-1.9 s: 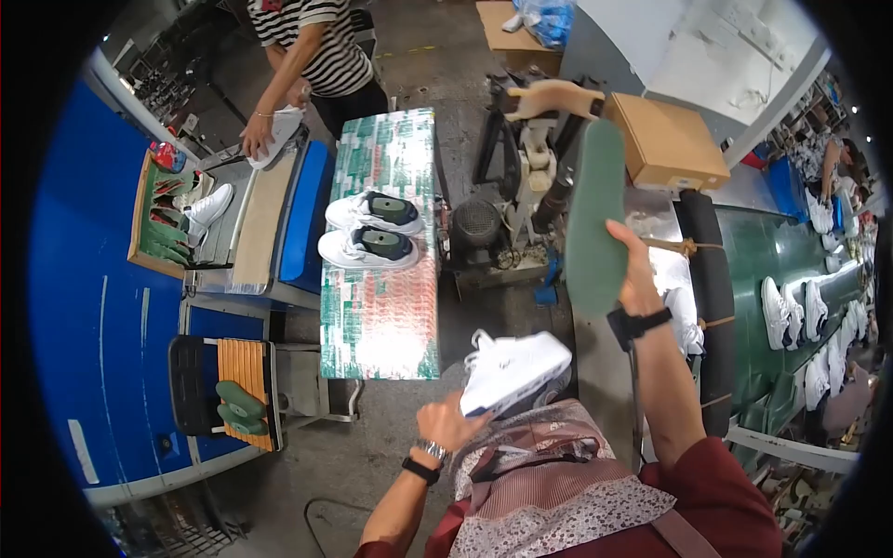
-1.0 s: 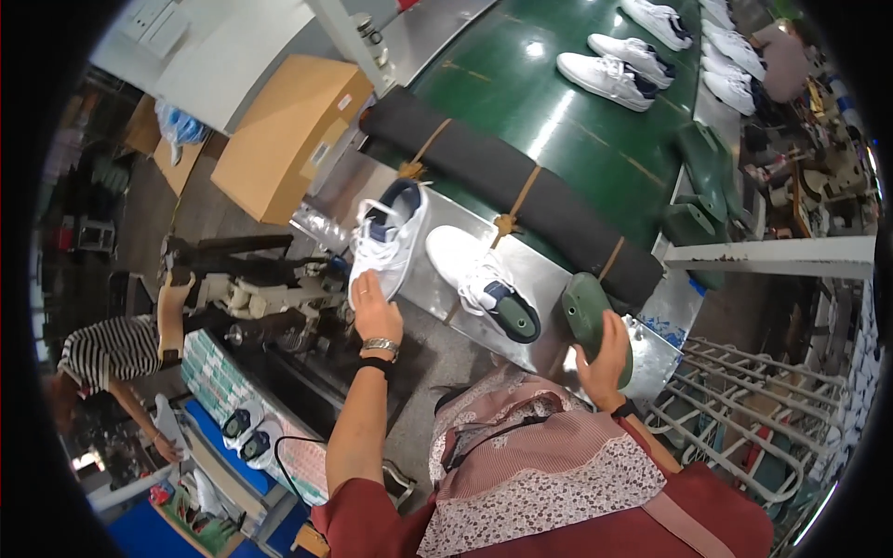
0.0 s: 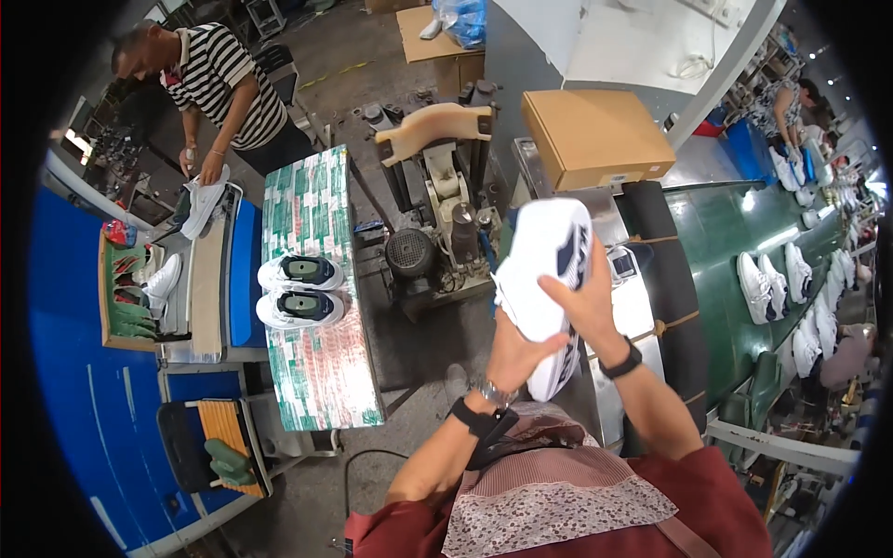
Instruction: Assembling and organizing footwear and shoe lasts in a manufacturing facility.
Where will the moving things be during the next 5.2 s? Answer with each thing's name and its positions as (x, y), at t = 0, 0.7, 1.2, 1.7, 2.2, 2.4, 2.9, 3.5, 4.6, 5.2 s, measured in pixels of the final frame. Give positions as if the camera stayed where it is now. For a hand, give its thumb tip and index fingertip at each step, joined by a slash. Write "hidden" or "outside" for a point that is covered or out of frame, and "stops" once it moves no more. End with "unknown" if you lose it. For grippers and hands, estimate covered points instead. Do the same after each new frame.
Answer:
white sneaker with navy collar: (547, 286) (497, 253) (518, 239) (507, 232) (512, 245) (514, 244) (521, 242) (505, 248) (519, 230) (489, 334)
left hand: (566, 336)/(542, 288) (506, 264)/(504, 250) (536, 262)/(521, 239) (491, 230)/(520, 231) (527, 282)/(533, 269) (524, 287)/(529, 270) (537, 288)/(539, 274) (507, 298)/(517, 286) (513, 277)/(484, 274) (455, 388)/(426, 348)
right hand: (542, 279)/(576, 227) (467, 228)/(491, 179) (503, 216)/(529, 178) (461, 200)/(507, 167) (480, 221)/(512, 182) (482, 223)/(517, 178) (488, 218)/(518, 182) (437, 164)/(461, 170) (480, 152)/(443, 135) (480, 254)/(509, 257)

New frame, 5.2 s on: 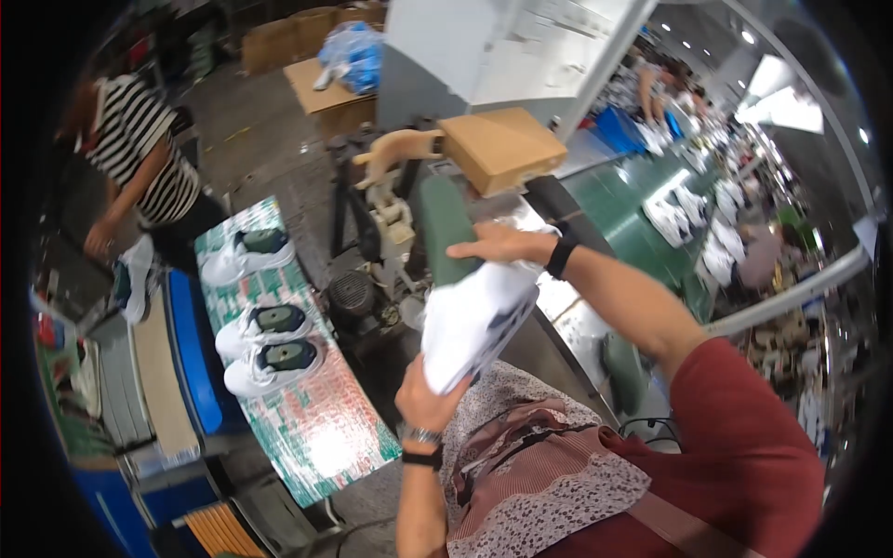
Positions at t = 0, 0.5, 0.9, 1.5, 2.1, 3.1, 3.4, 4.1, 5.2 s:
white sneaker with navy collar: (535, 257) (535, 257) (535, 257) (535, 257) (535, 257) (600, 242) (629, 250) stops
green shoe last: (624, 370) (624, 370) (624, 370) (624, 370) (624, 370) (624, 370) (624, 370) (600, 377) hidden
white sneaker with navy collar: (477, 321) (438, 418) (460, 270) (494, 211) (502, 225) (610, 212) (648, 240) stops
green shoe last: (449, 230) (448, 262) (576, 302) (587, 340) (587, 340) (587, 340) (587, 340) (602, 347) hidden
left hand: (470, 377)/(428, 353) (445, 460)/(407, 440) (468, 314)/(433, 287) (480, 238)/(473, 210) (527, 252)/(521, 241) (609, 228)/(624, 224) (619, 284)/(629, 282) (572, 343)/(562, 348) (581, 529)/(596, 521)
right hand: (454, 252)/(468, 255) (459, 269)/(433, 254) (570, 345)/(598, 309) (599, 345)/(621, 340) (606, 339)/(600, 343) (569, 300)/(585, 289) (567, 310)/(579, 287) (593, 358)/(581, 396) (602, 524)/(594, 524)

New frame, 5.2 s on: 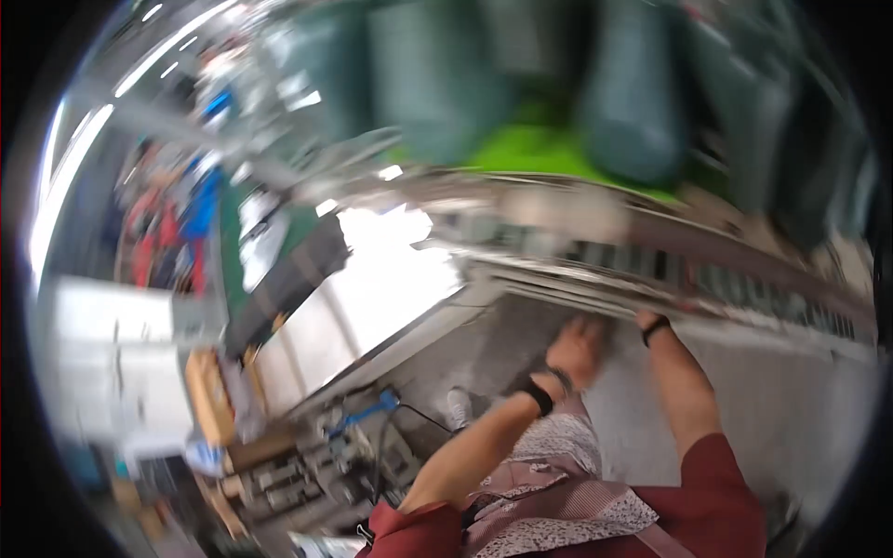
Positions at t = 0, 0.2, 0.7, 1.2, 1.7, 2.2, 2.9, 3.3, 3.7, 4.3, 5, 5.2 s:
pair of cream sneakers with red trim: hidden outside outside outside (289, 437) (215, 256) (218, 248) stops
white sneaker with navy collar: hidden hidden outside outside outside outside outside outside outside outside (263, 463) (277, 461)
green shoe last: hidden hidden outside outside outside outside outside outside outside outside (242, 491) (256, 489)
white sneaker with navy collar: hidden hidden outside outside outside outside outside outside outside (309, 431) (250, 393) (250, 393)
green shoe last: hidden hidden outside outside outside outside outside outside outside (289, 432) (242, 392) (242, 392)
left hand: (594, 357)/(593, 324) (518, 423)/(509, 402) outside outside (363, 538)/(357, 542) (358, 493)/(360, 504) (403, 533)/(403, 551) outside outside outside (252, 483)/(266, 489) (269, 479)/(279, 465)
right hand: (625, 277)/(627, 275) (629, 287)/(634, 289) (455, 400)/(450, 387) outside (275, 407)/(276, 401) (214, 243)/(215, 236) (306, 460)/(309, 459) (334, 546)/(325, 548) (353, 556)/(341, 555) (301, 423)/(307, 412) (235, 450)/(240, 433) (248, 470)/(241, 447)

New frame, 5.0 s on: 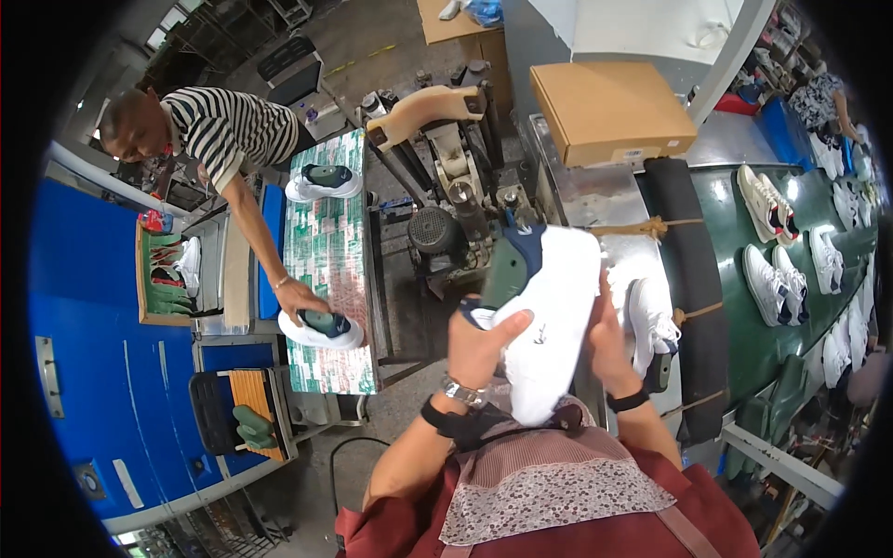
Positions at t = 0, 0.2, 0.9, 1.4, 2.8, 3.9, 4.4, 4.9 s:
white sneaker with navy collar: (547, 321) (538, 310) (480, 282) (483, 346) (514, 232) (487, 226) (490, 227) (489, 220)
green shoe last: (507, 272) (496, 264) hidden hidden (461, 187) hidden hidden hidden
left hand: (523, 314)/(502, 304) (510, 284)/(525, 287) (470, 234)/(443, 208) (516, 255)/(487, 273) (485, 223)/(475, 219) (456, 240)/(498, 219) (469, 249)/(505, 232) (506, 260)/(527, 247)
right hand: (590, 319)/(596, 263) (543, 293)/(571, 242) (463, 280)/(484, 202) (481, 329)/(504, 269) (501, 201)/(523, 193) (451, 213)/(506, 194) (453, 213)/(510, 192) (466, 114)/(500, 141)

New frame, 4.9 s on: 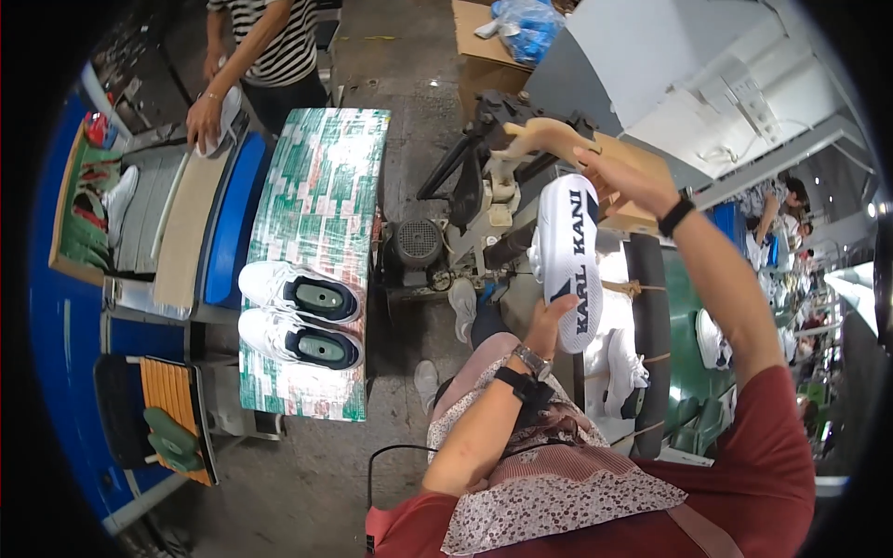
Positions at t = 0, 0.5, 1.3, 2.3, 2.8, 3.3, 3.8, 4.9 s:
white sneaker with navy collar: (568, 261) (579, 255) (583, 254) (595, 342) (625, 293) (630, 287) stops
green shoe last: hidden hidden hidden (672, 347) (641, 433) stops
white sneaker with navy collar: (625, 370) (625, 370) (625, 370) (625, 370) (625, 370) (634, 393) (580, 270) (567, 265)
green shoe last: (632, 402) (632, 402) (632, 402) (632, 402) (632, 402) (650, 390) hidden hidden
left hand: (572, 300)/(582, 291) (576, 290)/(549, 295) (576, 300)/(550, 279) (545, 374)/(535, 346) (567, 342)/(590, 312) (605, 406)/(625, 357) (593, 297)/(589, 272) (561, 283)/(562, 273)
right hand: (576, 159)/(578, 191) (556, 207)/(551, 182) (580, 192)/(585, 191) (650, 376)/(687, 348) (617, 422)/(645, 408) (663, 390)/(649, 363) (581, 252)/(605, 233) (558, 249)/(594, 231)

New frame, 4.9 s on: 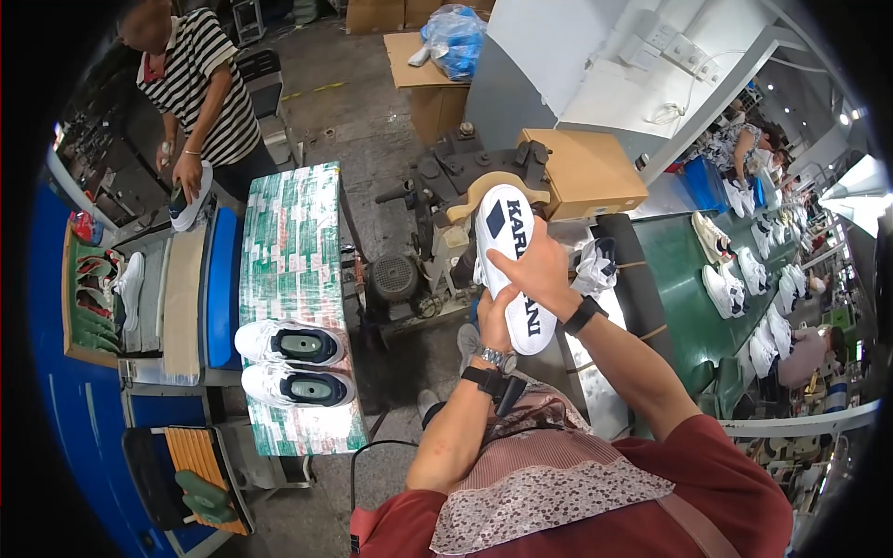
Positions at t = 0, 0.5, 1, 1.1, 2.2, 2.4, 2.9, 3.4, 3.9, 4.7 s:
white sneaker with navy collar: (596, 268) (596, 268) (596, 268) (596, 268) (596, 268) (596, 268) (596, 268) (596, 268) (571, 289) (707, 339)
white sneaker with navy collar: (513, 268) (517, 257) (528, 268) (537, 268) (522, 303) (508, 373) (513, 304) (550, 255) (530, 272) (722, 324)
green shoe last: hidden hidden hidden hidden (502, 229) (518, 260) (604, 328) (605, 407) (602, 398) (601, 436)
left hand: (512, 286)/(514, 276) (518, 279)/(516, 267) (528, 289)/(520, 280) (537, 289)/(523, 278) (493, 366)/(466, 329) (476, 419)/(455, 382) (504, 346)/(484, 310) (542, 294)/(545, 256) (552, 269)/(559, 263) (661, 364)/(669, 362)
right hand: (495, 256)/(530, 229) (495, 246)/(527, 218) (462, 211)/(467, 203) (477, 217)/(489, 211) (513, 230)/(507, 244) (523, 240)/(497, 253) (599, 367)/(635, 326) (603, 420)/(624, 411) (603, 409)/(618, 405) (593, 414)/(590, 446)

